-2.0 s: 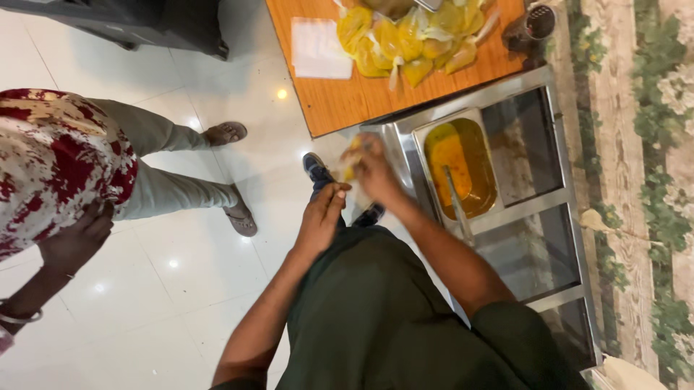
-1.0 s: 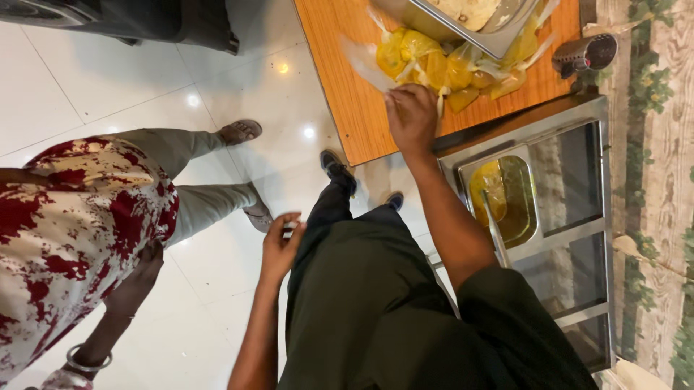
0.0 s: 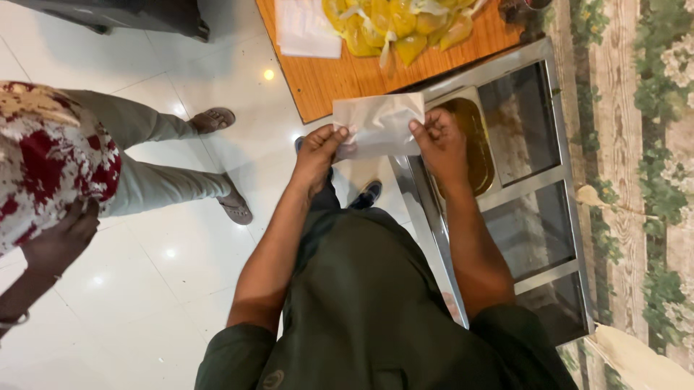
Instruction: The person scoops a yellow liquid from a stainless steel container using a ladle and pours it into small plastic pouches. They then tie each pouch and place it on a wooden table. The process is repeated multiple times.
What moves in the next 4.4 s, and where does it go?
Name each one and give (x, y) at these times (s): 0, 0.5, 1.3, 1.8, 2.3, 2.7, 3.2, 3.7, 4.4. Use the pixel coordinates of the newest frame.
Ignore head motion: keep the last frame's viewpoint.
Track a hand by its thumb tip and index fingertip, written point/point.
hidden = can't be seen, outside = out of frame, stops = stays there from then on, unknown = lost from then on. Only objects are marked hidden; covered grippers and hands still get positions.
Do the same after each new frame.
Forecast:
small clear plastic pouch: (377, 125) (379, 151) (411, 203) (433, 229) (480, 270) (403, 217) (388, 198) (391, 192) (393, 181)
left hand: (343, 131)/(351, 133) (378, 180)/(379, 181) (390, 209)/(383, 193) (406, 238)/(416, 220) (438, 301)/(454, 281) (382, 227)/(388, 210) (372, 214)/(370, 189) (377, 209)/(376, 183) (380, 199)/(380, 170)
right hand: (413, 121)/(422, 119) (401, 185)/(401, 176) (430, 202)/(445, 191) (441, 230)/(443, 212) (478, 283)/(489, 269) (448, 194)/(459, 186) (462, 196)/(459, 195) (488, 200)/(492, 200) (478, 204)/(480, 192)

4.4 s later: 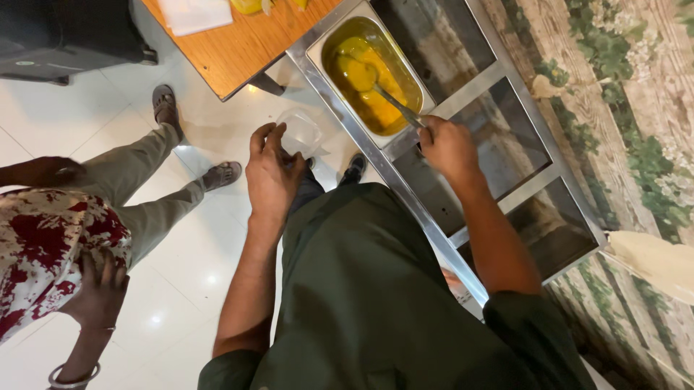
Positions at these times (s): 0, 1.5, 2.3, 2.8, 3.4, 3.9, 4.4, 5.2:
small clear plastic pouch: (299, 132) (309, 136) (318, 119) (339, 92) (348, 79) (348, 78) (342, 81) (337, 83)
steel ladle: (395, 103) (405, 109) (392, 102) (402, 113) (417, 127) (411, 128) (410, 131) (399, 123)
left hand: (300, 158)/(285, 127) (306, 159)/(291, 127) (313, 136)/(300, 102) (333, 110)/(325, 73) (346, 97)/(341, 59) (346, 87)/(338, 46) (339, 95)/(326, 53) (337, 100)/(323, 60)
right hand: (422, 132)/(422, 119) (427, 125)/(427, 130) (414, 131)/(417, 119) (433, 159)/(434, 147) (438, 183)/(444, 165) (427, 193)/(430, 171) (432, 196)/(434, 174) (413, 153)/(411, 140)

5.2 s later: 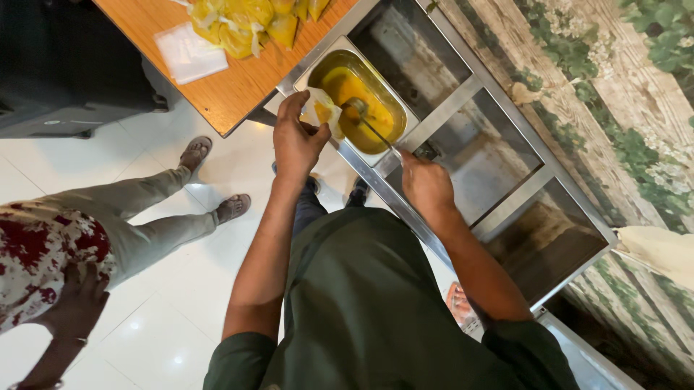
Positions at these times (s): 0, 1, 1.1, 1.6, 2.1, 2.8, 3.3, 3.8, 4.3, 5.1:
small clear plastic pouch: (322, 112) (319, 109) (317, 110) (305, 129) (309, 148) (316, 159) (301, 153) (301, 169) (304, 190) (280, 201)
steel ladle: (381, 138) (380, 132) (388, 133) (375, 129) (357, 121) stops
left hand: (325, 126)/(307, 94) (323, 120)/(303, 89) (322, 122)/(302, 91) (311, 143)/(290, 114) (318, 162)/(293, 138) (292, 166)/(293, 163) (276, 178)/(272, 171) (266, 175)/(340, 182) (314, 190)/(324, 182) (271, 218)/(259, 198)
right hand: (405, 164)/(401, 152) (423, 185)/(423, 165) (431, 175)/(428, 160) (406, 155)/(397, 137) (337, 155)/(334, 156) (338, 151)/(348, 147) (334, 155)/(327, 149) (329, 175)/(308, 171) (342, 204)/(331, 197) (289, 205)/(292, 198)

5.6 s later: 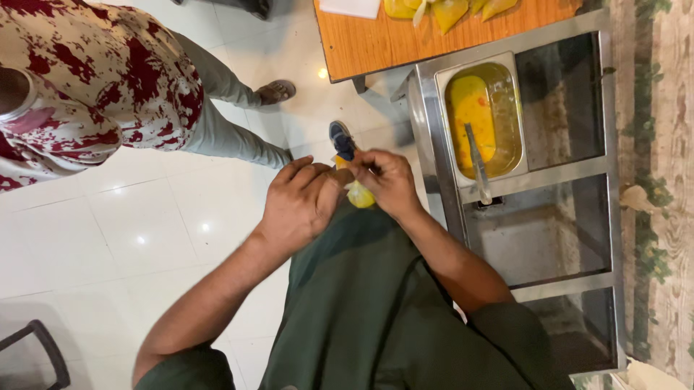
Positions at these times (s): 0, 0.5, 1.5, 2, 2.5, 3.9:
small clear plastic pouch: (359, 190) (346, 175) (343, 89) (346, 85) (340, 89) hidden
left hand: (344, 188)/(346, 169) (333, 169)/(320, 149) (330, 105)/(327, 95) (319, 115)/(325, 79) (346, 115)/(338, 126) (302, 92)/(298, 82)
right hand: (352, 169)/(355, 167) (347, 165)/(340, 166) (346, 116)/(345, 98) (342, 111)/(343, 102) (337, 93)/(340, 84) outside

